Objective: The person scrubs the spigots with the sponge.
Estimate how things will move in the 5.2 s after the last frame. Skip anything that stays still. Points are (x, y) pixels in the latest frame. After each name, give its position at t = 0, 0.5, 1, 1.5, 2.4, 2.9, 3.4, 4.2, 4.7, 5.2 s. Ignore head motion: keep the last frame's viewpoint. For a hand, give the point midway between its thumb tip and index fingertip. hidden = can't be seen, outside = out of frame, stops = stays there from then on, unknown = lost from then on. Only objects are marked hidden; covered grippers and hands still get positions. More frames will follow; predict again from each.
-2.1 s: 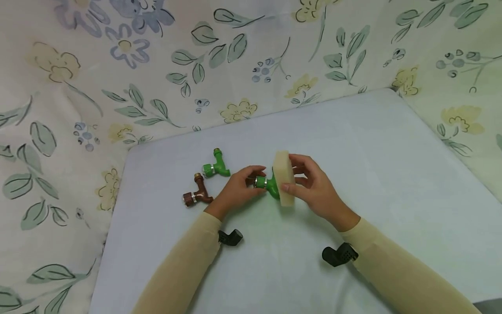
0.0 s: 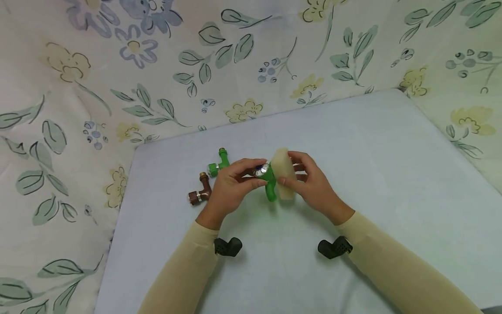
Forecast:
green spigot: (269, 178) (264, 174) (261, 165) (267, 175) (266, 176) (258, 169) (264, 176) (256, 167) (258, 167) (261, 169)
beige sponge: (283, 174) (277, 182) (273, 185) (281, 177) (280, 178) (273, 184) (278, 178) (272, 188) (279, 184) (280, 179)
left hand: (264, 173) (260, 168) (257, 165) (263, 171) (261, 170) (256, 167) (259, 172) (253, 165) (247, 164) (248, 166)
right hand: (284, 166) (276, 176) (272, 180) (278, 171) (279, 171) (272, 180) (278, 172) (271, 183) (279, 177) (280, 173)

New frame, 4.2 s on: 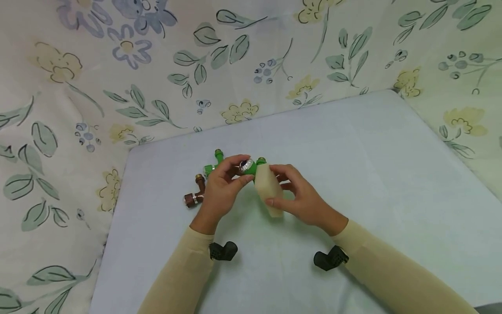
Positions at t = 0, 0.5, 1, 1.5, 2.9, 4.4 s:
green spigot: (253, 168) (255, 169) (257, 171) (261, 172) (254, 163) (262, 172)
beige sponge: (269, 189) (276, 185) (277, 181) (283, 169) (276, 180) (284, 171)
right hand: (268, 184) (276, 179) (276, 175) (283, 164) (277, 175) (284, 165)

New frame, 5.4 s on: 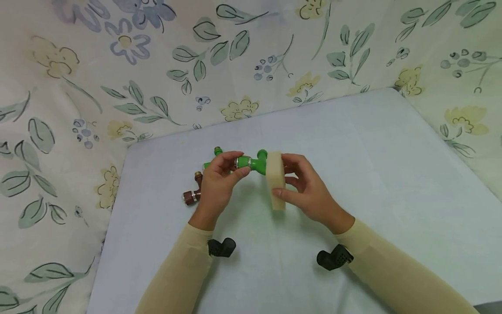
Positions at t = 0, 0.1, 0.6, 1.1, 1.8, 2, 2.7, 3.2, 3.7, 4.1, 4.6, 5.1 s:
green spigot: (256, 163) (256, 163) (259, 168) (261, 169) (259, 165) (260, 167) (263, 172) (259, 167) (258, 162) (261, 172) (263, 171) (258, 162)
beige sponge: (276, 180) (276, 179) (278, 174) (280, 172) (277, 176) (273, 174) (280, 164) (273, 174) (270, 178) (278, 169) (280, 168) (270, 178)
left hand: (244, 162) (244, 162) (246, 166) (248, 165) (251, 166) (260, 173) (261, 179) (260, 177) (258, 177) (261, 180) (263, 181) (259, 178)
right hand: (277, 174) (278, 174) (278, 168) (280, 166) (277, 170) (275, 169) (282, 160) (273, 168) (270, 172) (277, 164) (280, 163) (270, 172)

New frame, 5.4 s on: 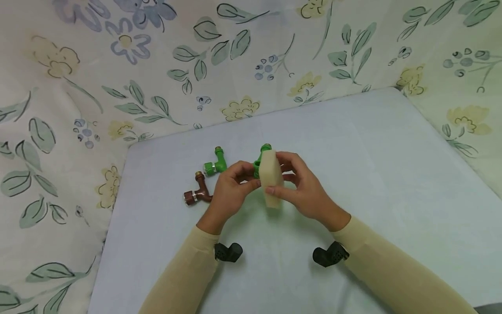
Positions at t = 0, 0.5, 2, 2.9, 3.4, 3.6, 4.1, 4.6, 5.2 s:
green spigot: (259, 161) (264, 171) (255, 158) (261, 163) (254, 158) (254, 158) (258, 164) (257, 161) (255, 158)
beige sponge: (271, 178) (279, 170) (269, 184) (276, 185) (270, 185) (269, 185) (274, 182) (273, 186) (268, 186)
right hand: (271, 172) (279, 164) (270, 178) (273, 176) (269, 179) (268, 179) (272, 172) (271, 176) (267, 179)

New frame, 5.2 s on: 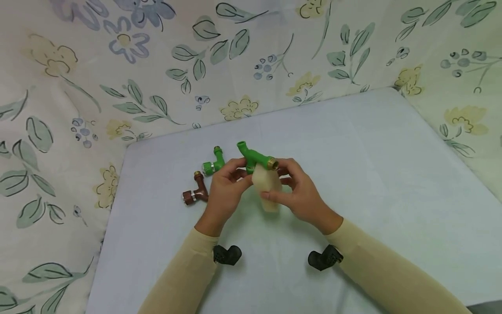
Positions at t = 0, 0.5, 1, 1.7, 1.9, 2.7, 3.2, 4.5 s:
green spigot: (254, 158) (259, 167) (253, 161) (251, 161) (252, 162) (244, 157) stops
beige sponge: (267, 186) (274, 175) (267, 184) (269, 179) (272, 178) (266, 185) (264, 179) (264, 176)
left hand: (254, 169) (256, 174) (250, 168) (257, 170) (257, 171) (251, 167) (241, 157) (242, 159)
right hand: (266, 178) (273, 168) (266, 179) (268, 172) (270, 170) (266, 179) (264, 172) (265, 173)

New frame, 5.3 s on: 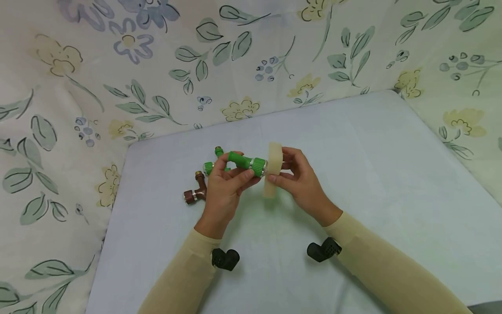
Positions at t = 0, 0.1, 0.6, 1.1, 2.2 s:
beige sponge: (273, 168) (272, 170) (264, 179) (274, 168) (294, 164)
right hand: (273, 163) (273, 165) (266, 175) (275, 164) (296, 159)

